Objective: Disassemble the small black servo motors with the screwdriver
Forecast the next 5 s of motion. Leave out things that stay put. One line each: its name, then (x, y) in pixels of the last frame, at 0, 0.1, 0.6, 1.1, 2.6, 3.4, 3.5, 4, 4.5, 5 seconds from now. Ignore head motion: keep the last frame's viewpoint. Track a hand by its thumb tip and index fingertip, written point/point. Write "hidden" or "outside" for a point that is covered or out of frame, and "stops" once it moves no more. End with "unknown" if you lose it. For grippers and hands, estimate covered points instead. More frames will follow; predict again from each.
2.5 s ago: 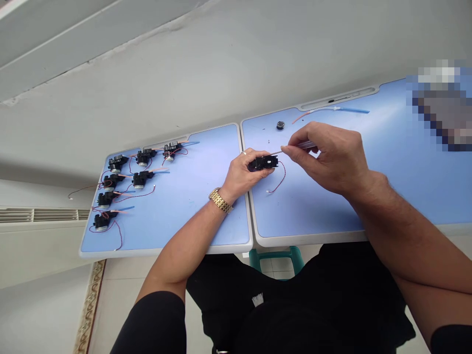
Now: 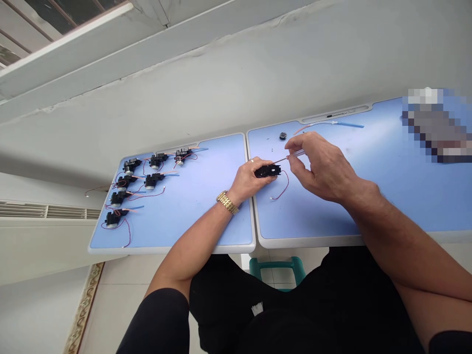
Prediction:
small clear-handled screwdriver: (291, 156) (290, 158) (291, 158) (291, 156) (291, 157) (296, 152) (296, 153) (298, 146) (302, 146) (294, 163)
right hand: (290, 157)/(284, 154) (288, 157)/(287, 157) (292, 154)/(286, 158) (290, 158)/(283, 150) (288, 158)/(287, 149) (301, 149)/(293, 146) (298, 151)/(290, 148) (302, 143)/(293, 139) (305, 142)/(296, 135) (293, 159)/(285, 161)

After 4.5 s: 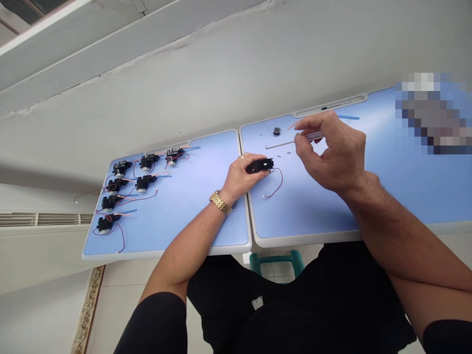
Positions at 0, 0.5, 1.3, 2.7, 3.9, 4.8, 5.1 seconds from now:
small clear-handled screwdriver: (296, 142) (287, 160) (284, 163) (283, 164) (283, 161) stops
right hand: (298, 138)/(289, 131) (287, 156)/(279, 158) (283, 159)/(275, 163) (281, 163)/(277, 167) (283, 160)/(274, 161) (282, 160)/(275, 157) (285, 158)/(277, 158)

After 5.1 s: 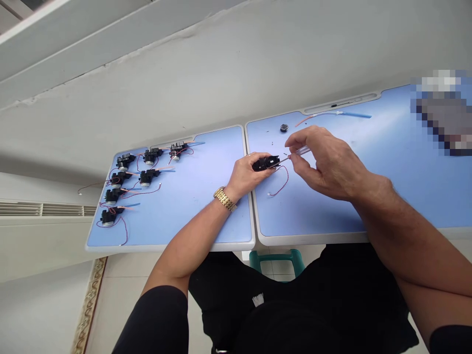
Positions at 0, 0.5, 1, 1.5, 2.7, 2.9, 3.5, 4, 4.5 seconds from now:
small clear-handled screwdriver: (292, 156) (292, 156) (294, 156) (296, 154) (292, 157) (292, 159) (384, 169) (364, 191) (340, 147)
right hand: (293, 155)/(285, 154) (287, 157)/(285, 157) (289, 153)/(284, 154) (301, 147)/(287, 149) (290, 157)/(278, 156) (288, 156)/(283, 156) (298, 147)/(287, 151) (373, 196)/(361, 190) (342, 148)/(353, 141)

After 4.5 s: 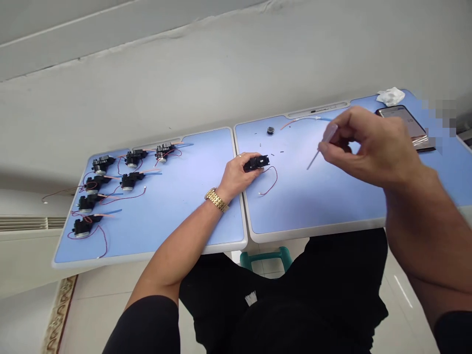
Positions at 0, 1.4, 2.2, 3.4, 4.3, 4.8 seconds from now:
small clear-handled screwdriver: (322, 147) (285, 149) (292, 138) (284, 149) (284, 154) (283, 155)
right hand: (323, 149)/(331, 142) (283, 147)/(285, 151) (289, 134)/(286, 136) (280, 150)/(281, 151) (279, 157)/(277, 161) (280, 158)/(279, 160)

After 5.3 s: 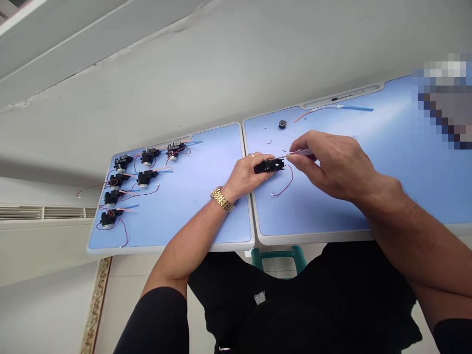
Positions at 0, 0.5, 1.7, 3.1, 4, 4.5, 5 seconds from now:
small clear-handled screwdriver: (293, 154) (293, 156) (294, 154) (294, 151) (297, 150) (302, 144) (302, 140)
right hand: (292, 155)/(289, 158) (292, 155)/(289, 157) (292, 152)/(289, 154) (293, 150)/(288, 148) (293, 148)/(293, 151) (305, 136)/(298, 142) (304, 133)/(296, 138)

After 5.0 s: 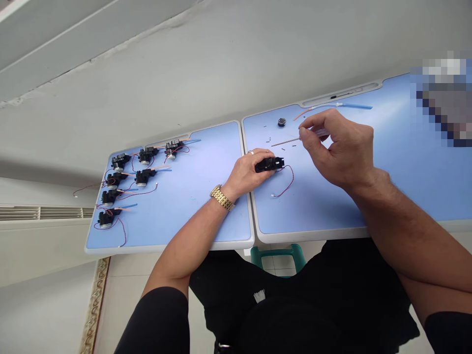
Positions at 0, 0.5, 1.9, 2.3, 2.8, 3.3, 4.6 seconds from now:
small clear-handled screwdriver: (302, 138) (307, 134) (294, 154) (291, 160) (291, 161) (289, 159) (291, 154)
right hand: (304, 130)/(296, 136) (310, 125)/(295, 125) (295, 147)/(286, 151) (288, 156)/(283, 159) (288, 158)/(285, 161) (290, 159)/(281, 157) (292, 154)/(279, 152)

